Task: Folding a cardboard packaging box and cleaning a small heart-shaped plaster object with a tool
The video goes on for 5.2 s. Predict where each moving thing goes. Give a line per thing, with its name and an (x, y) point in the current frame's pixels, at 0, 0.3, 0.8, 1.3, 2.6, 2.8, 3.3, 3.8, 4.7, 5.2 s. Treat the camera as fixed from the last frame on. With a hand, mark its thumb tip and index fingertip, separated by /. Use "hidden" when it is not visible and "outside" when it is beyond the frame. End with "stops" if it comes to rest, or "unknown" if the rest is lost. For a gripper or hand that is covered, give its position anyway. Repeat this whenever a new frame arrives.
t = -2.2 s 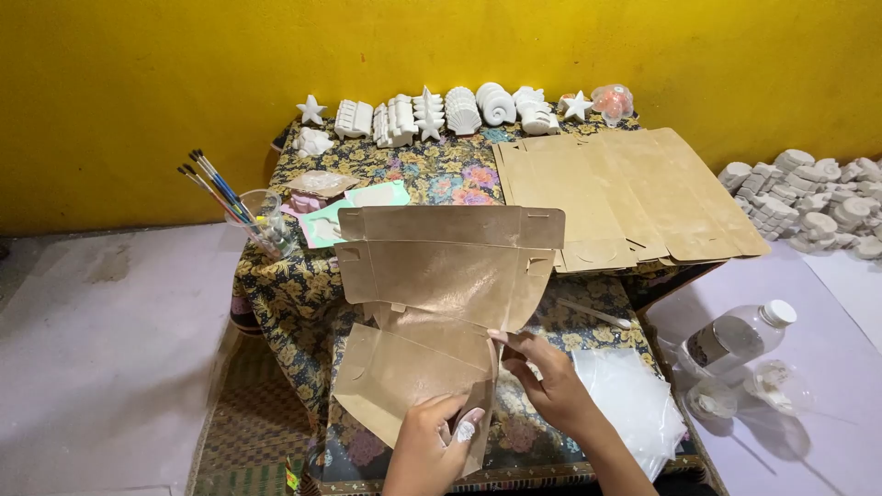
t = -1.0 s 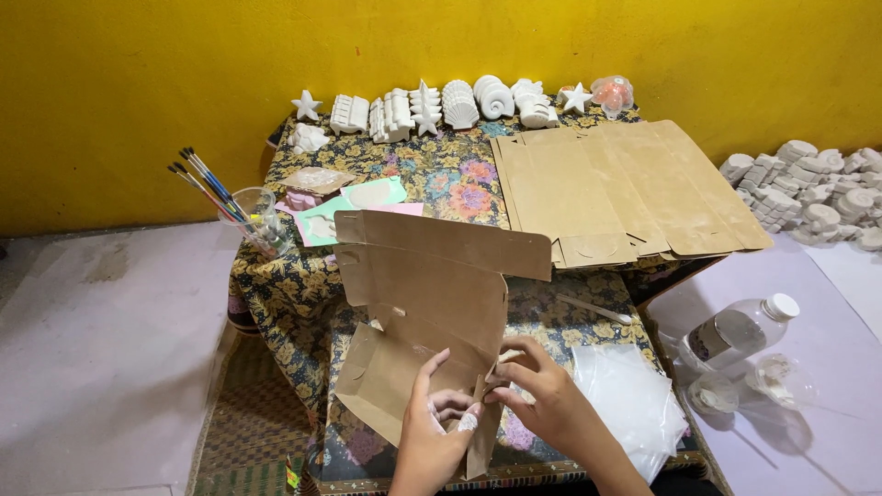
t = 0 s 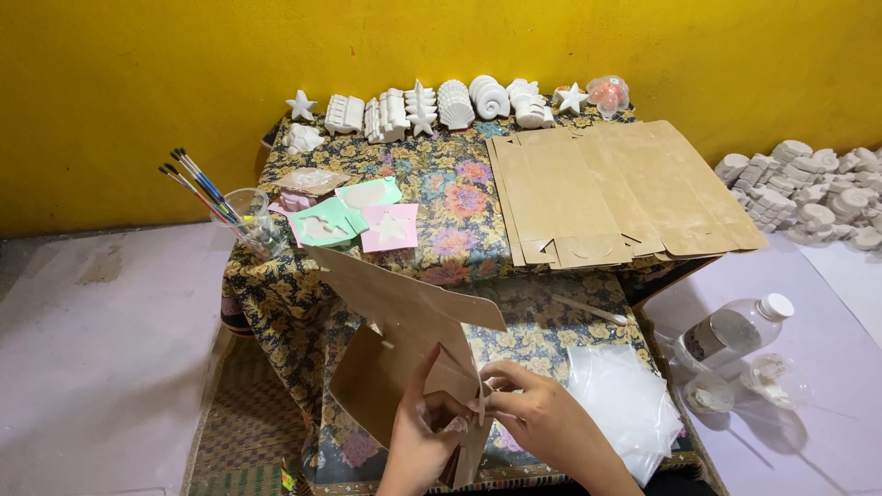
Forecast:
brown cardboard folding box: (411, 353) (412, 354) (435, 330) (445, 331) (402, 392) (413, 390) (423, 389) (431, 381) (442, 366) (444, 370)
left hand: (473, 419)/(436, 343) (473, 414)/(434, 346) (413, 385)/(409, 355) (353, 368)/(326, 365) (380, 453)/(311, 453) (413, 449)/(409, 414) (469, 422)/(453, 427) (470, 419)/(458, 427) (490, 423)/(478, 425) (481, 412)/(477, 413)
right hand: (490, 411)/(486, 419) (491, 407)/(487, 416) (496, 366)/(492, 360) (530, 343)/(536, 338) (522, 424)/(526, 410) (516, 397)/(506, 381) (517, 396)/(508, 383) (502, 445)/(505, 389) (517, 440)/(517, 405) (502, 444)/(526, 413)

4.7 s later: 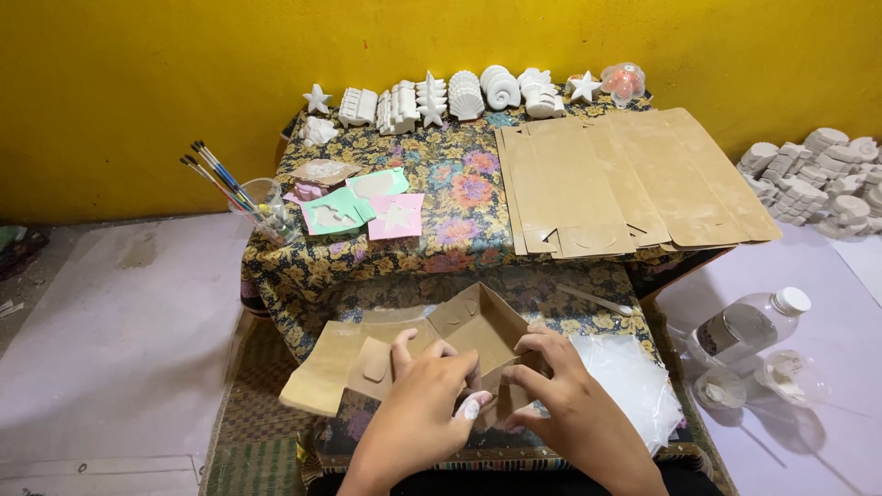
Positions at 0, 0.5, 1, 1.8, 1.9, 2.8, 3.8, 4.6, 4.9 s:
brown cardboard folding box: (438, 344) (440, 349) (437, 342) (435, 344) (434, 343) (439, 343) (448, 327) (445, 338) (442, 336)
left hand: (480, 399)/(468, 400) (472, 388)/(468, 388) (466, 389)/(473, 388) (476, 400)/(493, 381) (464, 409)/(482, 374) (450, 440)/(418, 376) (378, 339)/(360, 335) (377, 330)/(361, 316) (408, 336)/(396, 316)
right hand: (509, 418)/(509, 384) (494, 421)/(518, 392) (492, 406)/(512, 376) (504, 395)/(513, 391) (505, 388)/(512, 385) (462, 419)/(473, 399) (526, 311)/(533, 301) (509, 317)/(520, 321) (506, 323)/(508, 299)

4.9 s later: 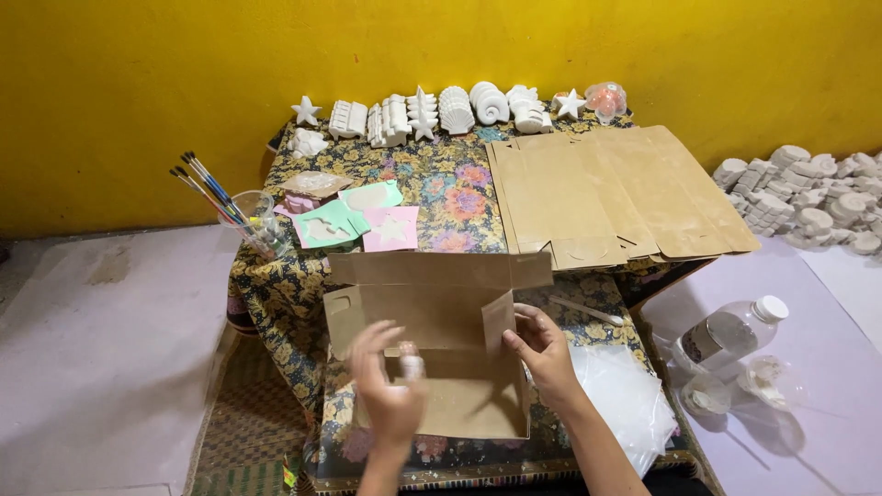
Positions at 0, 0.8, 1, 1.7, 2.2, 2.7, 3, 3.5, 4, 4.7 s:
left hand: (409, 350)/(397, 329) (473, 342)/(465, 365) (479, 355)/(462, 380) (493, 366)/(491, 354) (494, 374)/(498, 359) (490, 370)/(495, 353) (495, 373)/(500, 349) (487, 366)/(491, 354) (490, 365)/(485, 342) (488, 370)/(496, 353)
right hand: (505, 335)/(506, 310) (522, 365)/(492, 332) (512, 341)/(520, 330) (506, 351)/(520, 360) (506, 350)/(508, 348) (505, 351)/(512, 358) (509, 343)/(516, 356) (501, 350)/(504, 353) stops

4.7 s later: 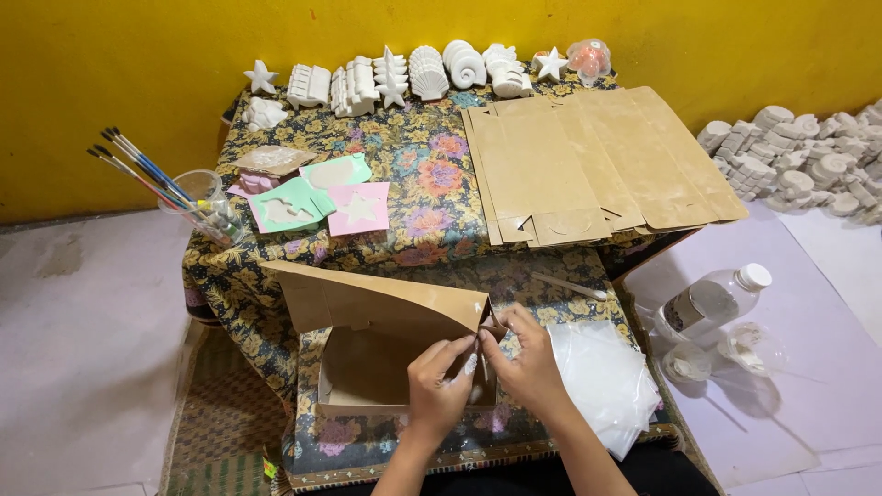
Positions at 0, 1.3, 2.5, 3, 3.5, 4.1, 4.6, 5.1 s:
brown cardboard folding box: (400, 338) (397, 340) (398, 337) (435, 345) (427, 345) (446, 357) (457, 351) (456, 345)
left hand: (468, 356)/(475, 338) (473, 347)/(471, 333) (475, 344)/(473, 345) (306, 350)/(264, 333) (378, 341)/(387, 346) (411, 355)/(388, 330) (431, 390)/(420, 368) (433, 398)/(432, 358)
right hand: (482, 331)/(485, 340) (484, 339)/(493, 344) (485, 343)/(486, 329) (540, 308)/(542, 280) (488, 307)/(491, 298) (415, 384)/(426, 387) (424, 407)/(420, 391) (459, 384)/(443, 348)

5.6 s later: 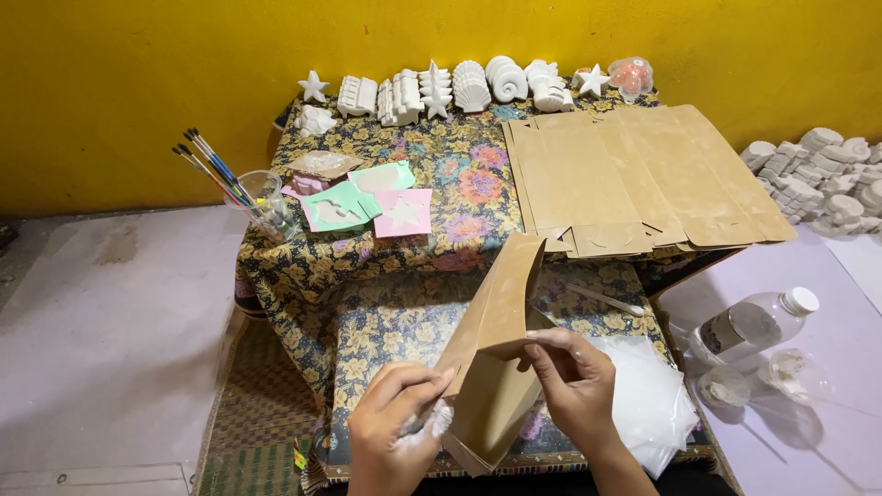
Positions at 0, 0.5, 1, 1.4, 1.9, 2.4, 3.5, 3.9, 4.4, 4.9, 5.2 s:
brown cardboard folding box: (493, 355) (477, 355) (495, 352) (492, 351) (491, 350) (495, 354) (498, 353) (497, 353) (497, 354) (537, 363) (532, 350)
left hand: (452, 392)/(449, 374) (411, 382)/(413, 378) (467, 392)/(470, 383) (465, 378)/(465, 378) (467, 381)/(465, 384) (463, 411)/(464, 391) (464, 403)/(459, 377) (463, 403)/(457, 379) (470, 407)/(468, 383) (454, 358)/(441, 354) (450, 354)/(441, 343)
right hand: (529, 349)/(527, 342) (484, 372)/(494, 377) (472, 385)/(488, 396) (473, 385)/(487, 395) (482, 377)/(491, 378) (482, 386)/(477, 382) (477, 381)/(465, 373) (482, 376)/(476, 377) (476, 384)/(472, 365) (462, 357)/(465, 334) (465, 337)/(473, 343)

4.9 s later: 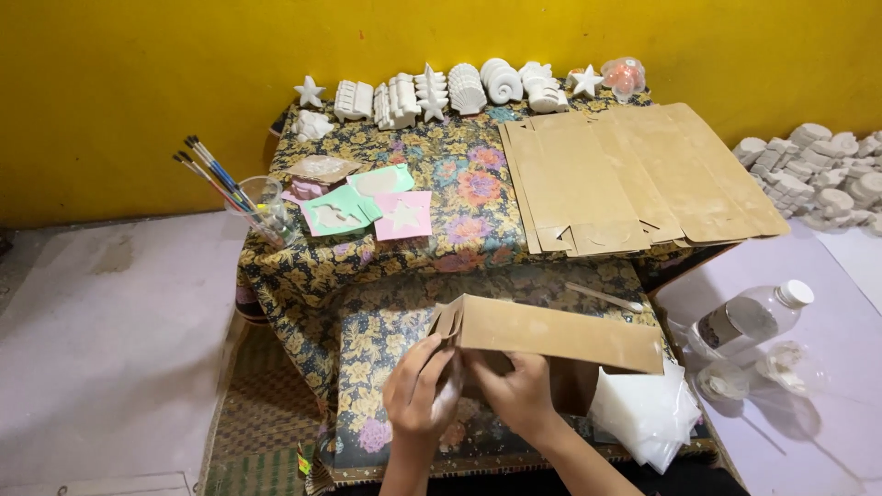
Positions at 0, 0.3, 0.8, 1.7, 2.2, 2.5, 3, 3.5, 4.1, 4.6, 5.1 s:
brown cardboard folding box: (540, 358) (535, 346) (529, 345) (482, 348) (483, 353) (484, 351) (472, 351) (471, 352) (468, 341) stops
left hand: (458, 355)/(446, 351) (455, 351)/(445, 341) (461, 343)/(417, 305) (416, 334)/(396, 296) (411, 328)/(387, 307) (404, 334)/(369, 316) (424, 344)/(391, 293) (428, 357)/(432, 351) (405, 354)/(419, 338) (399, 338)/(353, 312) (382, 361)/(379, 336)
right hand: (466, 354)/(468, 331) (468, 334)/(476, 340) (468, 344)/(455, 329) (538, 315)/(538, 285) (541, 299)/(562, 254) (553, 298)/(564, 259) (489, 360)/(480, 317) (503, 349)/(503, 351) (517, 331)/(530, 281) (526, 328)/(534, 277) (410, 187)/(421, 170)

